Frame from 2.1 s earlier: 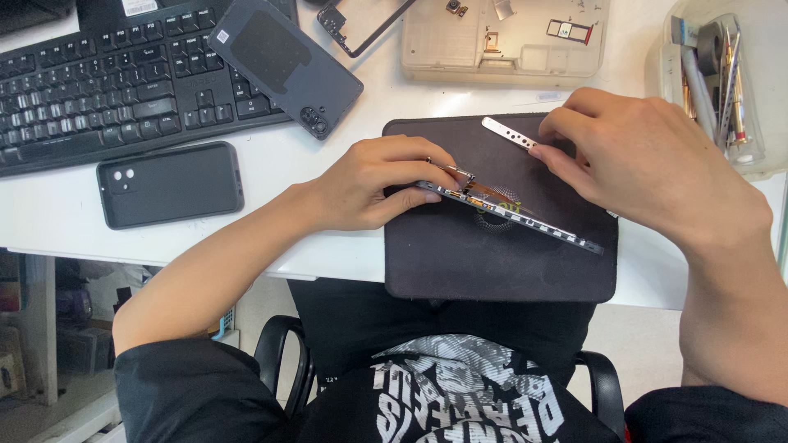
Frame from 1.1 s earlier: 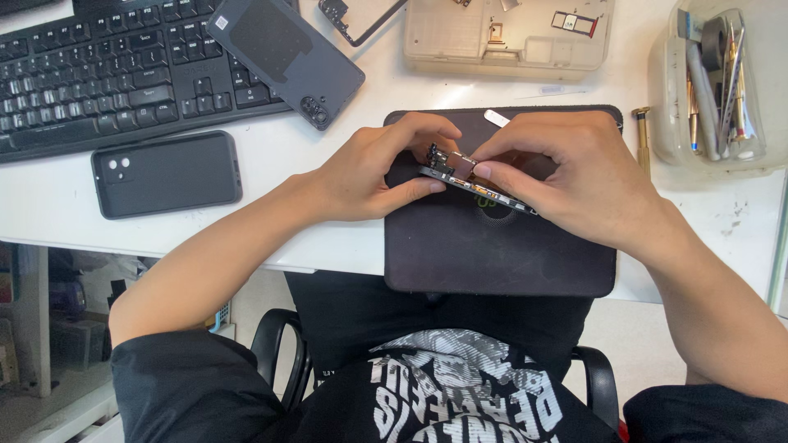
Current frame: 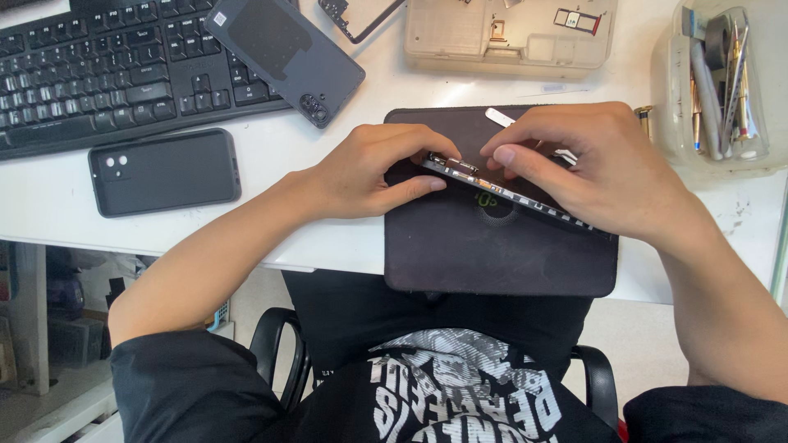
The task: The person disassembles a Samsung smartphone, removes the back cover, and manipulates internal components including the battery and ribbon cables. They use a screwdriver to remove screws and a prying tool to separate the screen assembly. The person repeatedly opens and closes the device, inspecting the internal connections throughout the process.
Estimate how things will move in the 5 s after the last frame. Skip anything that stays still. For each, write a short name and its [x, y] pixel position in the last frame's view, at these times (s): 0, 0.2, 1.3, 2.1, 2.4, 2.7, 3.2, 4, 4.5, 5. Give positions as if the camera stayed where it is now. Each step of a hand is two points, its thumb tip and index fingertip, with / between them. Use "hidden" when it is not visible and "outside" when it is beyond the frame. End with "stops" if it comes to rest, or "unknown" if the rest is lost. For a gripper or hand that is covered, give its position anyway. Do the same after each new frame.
opened Samsung smartphone: [507, 194] [498, 186] [468, 140] [477, 173] [477, 183] [477, 183] [481, 184] [487, 191] stops
left hand: [439, 190]/[453, 157] [438, 182]/[454, 155] [435, 186]/[432, 76] [428, 224]/[463, 101] [436, 218]/[472, 105] [430, 176]/[467, 105] [430, 156]/[474, 102] [437, 173]/[474, 113] [435, 186]/[472, 116] [434, 151]/[471, 117]
right hand: [501, 157]/[491, 151] [506, 199]/[498, 166] [479, 182]/[465, 143] [456, 199]/[469, 119] [477, 157]/[494, 114] [475, 150]/[488, 110] [476, 151]/[485, 116] [502, 143]/[485, 126] [503, 135]/[486, 122] [468, 141]/[473, 115]

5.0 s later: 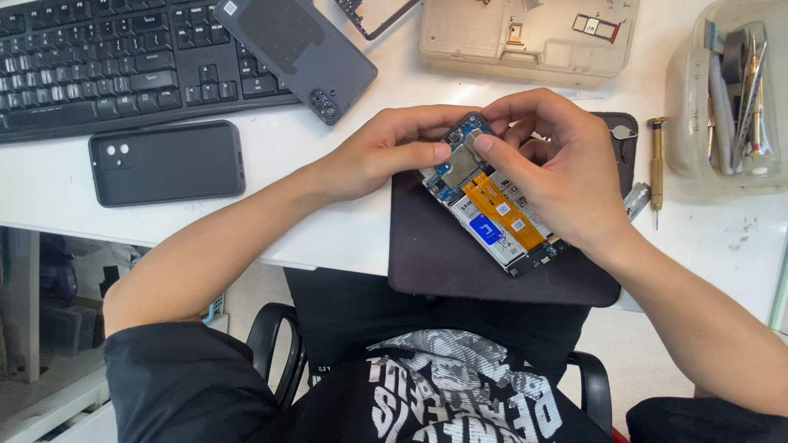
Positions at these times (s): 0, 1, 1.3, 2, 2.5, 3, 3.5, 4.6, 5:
opened Samsung smartphone: [491, 196] [477, 175] [476, 165] [526, 163] [525, 133] [530, 108] [497, 134] [532, 114] [528, 116]
left hand: [445, 153]/[483, 120] [437, 133]/[471, 97] [430, 120]/[464, 85] [426, 126]/[453, 97] [429, 113]/[441, 90] [500, 116]/[509, 95] [482, 143]/[486, 67] [477, 123]/[497, 78] [476, 127]/[493, 79]
right hand: [480, 145]/[486, 118] [465, 242]/[495, 116] [470, 219]/[469, 141] [534, 181]/[509, 116] [550, 125]/[500, 77] [572, 91]/[533, 57] [497, 168]/[506, 103] [578, 92]/[531, 65] [569, 100]/[527, 76]

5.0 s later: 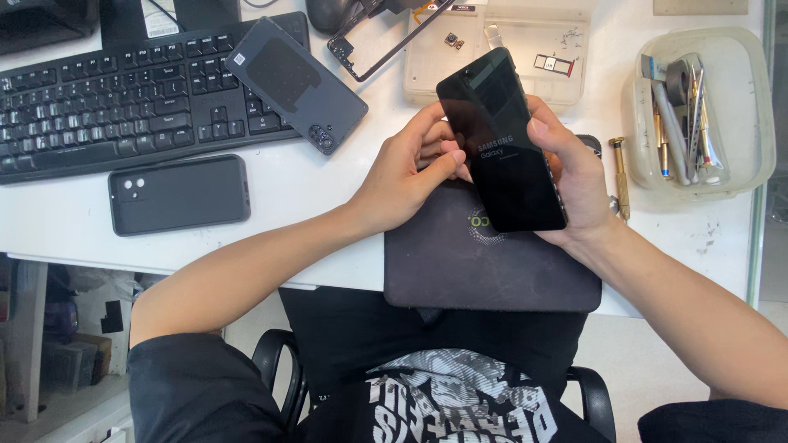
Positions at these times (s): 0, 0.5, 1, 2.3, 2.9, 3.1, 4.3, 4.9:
opened Samsung smartphone: [502, 140] [498, 145] [495, 149] [472, 184] [474, 182] [472, 184] [491, 158] [496, 157]
left hand: [458, 152]/[470, 111] [458, 156]/[469, 113] [465, 158]/[466, 97] [484, 248]/[455, 95] [490, 242]/[458, 86] [491, 241]/[460, 84] [479, 171]/[468, 85] [465, 153]/[469, 86]
right hand: [533, 125]/[498, 106] [527, 125]/[494, 107] [525, 134]/[492, 108] [462, 221]/[474, 147] [468, 215]/[478, 140] [469, 213]/[480, 145] [510, 158]/[492, 110] [522, 146]/[498, 111]

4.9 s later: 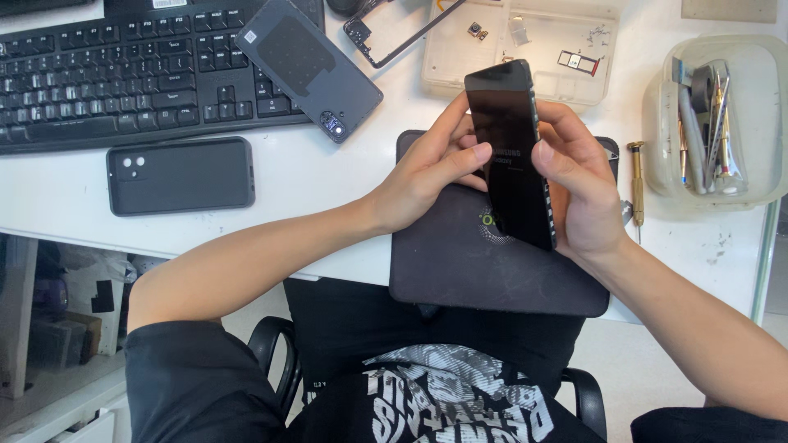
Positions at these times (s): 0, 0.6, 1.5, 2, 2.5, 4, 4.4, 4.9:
opened Samsung smartphone: [512, 155] [512, 140] [511, 140] [510, 140] [511, 141] [482, 143] stops
left hand: [482, 149]/[488, 79] [469, 142]/[466, 74] [465, 141]/[467, 73] [464, 141]/[466, 73] [465, 141]/[467, 72] [448, 130]/[452, 90] [448, 133]/[452, 93] [450, 134]/[460, 92]
right hand: [542, 145]/[517, 106] [567, 111]/[519, 90] [565, 112]/[520, 95] [563, 113]/[516, 96] [565, 114]/[520, 88] [531, 128]/[500, 104] [533, 127]/[506, 104] [539, 125]/[512, 105]

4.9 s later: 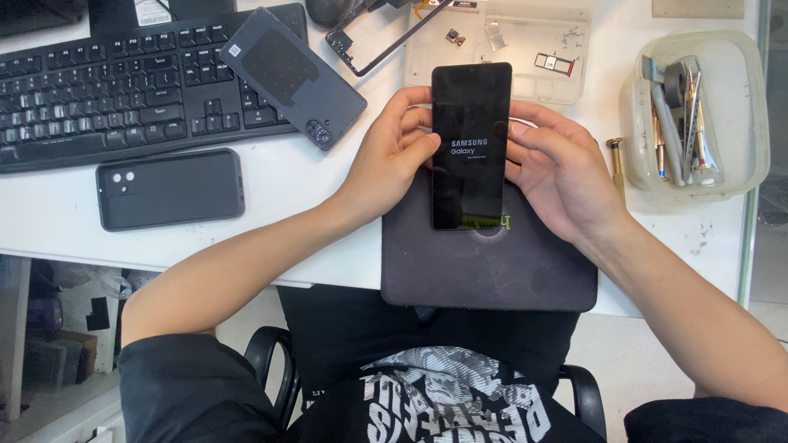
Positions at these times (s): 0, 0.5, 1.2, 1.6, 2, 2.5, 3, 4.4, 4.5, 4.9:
opened Samsung smartphone: [470, 146] [474, 146] [477, 147] [477, 147] [476, 147] [473, 147] [473, 146] [478, 146] [475, 151] [456, 170]
left hand: [435, 138]/[443, 97] [436, 138]/[447, 96] [438, 143]/[450, 98] [438, 142]/[450, 95] [439, 140]/[449, 95] [436, 141]/[445, 97] [435, 138]/[443, 96] [465, 157]/[449, 88] [481, 160]/[448, 85] [448, 135]/[465, 89]
right hand: [519, 125]/[493, 108] [516, 141]/[491, 126] [514, 147]/[496, 126] [511, 147]/[493, 126] [504, 148]/[484, 131] [494, 156]/[473, 134] [493, 157]/[472, 136] [491, 150]/[485, 139] [484, 157]/[489, 147] [440, 201]/[463, 143]

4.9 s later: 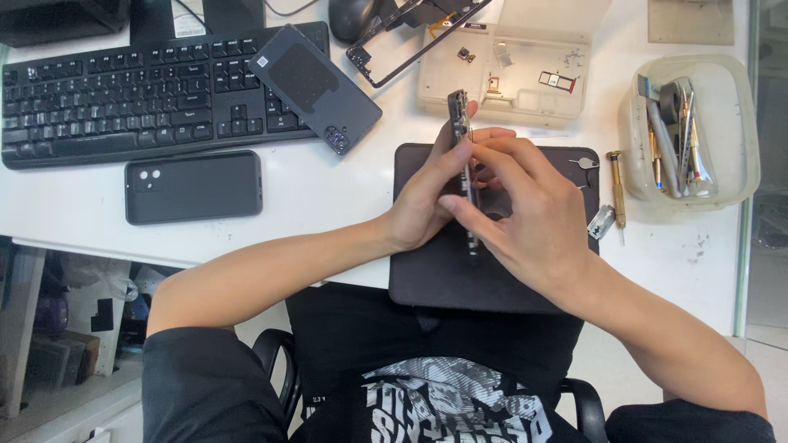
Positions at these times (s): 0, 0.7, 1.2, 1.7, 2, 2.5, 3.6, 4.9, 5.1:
opened Samsung smartphone: [465, 175] [461, 192] [465, 199] stops
left hand: [458, 142]/[474, 103] [422, 138]/[501, 161] [425, 149]/[501, 164] [429, 148]/[500, 159] [431, 144]/[501, 158] [431, 149]/[498, 167] [438, 152]/[505, 176] [438, 159]/[503, 181] [439, 156]/[504, 184]
right hand: [450, 203]/[473, 149] [513, 158]/[521, 117] [468, 186]/[476, 121] [473, 182]/[470, 142] [471, 189]/[470, 144] [475, 186]/[472, 149] [494, 160]/[493, 138] [459, 195]/[465, 149] [462, 194]/[472, 153]

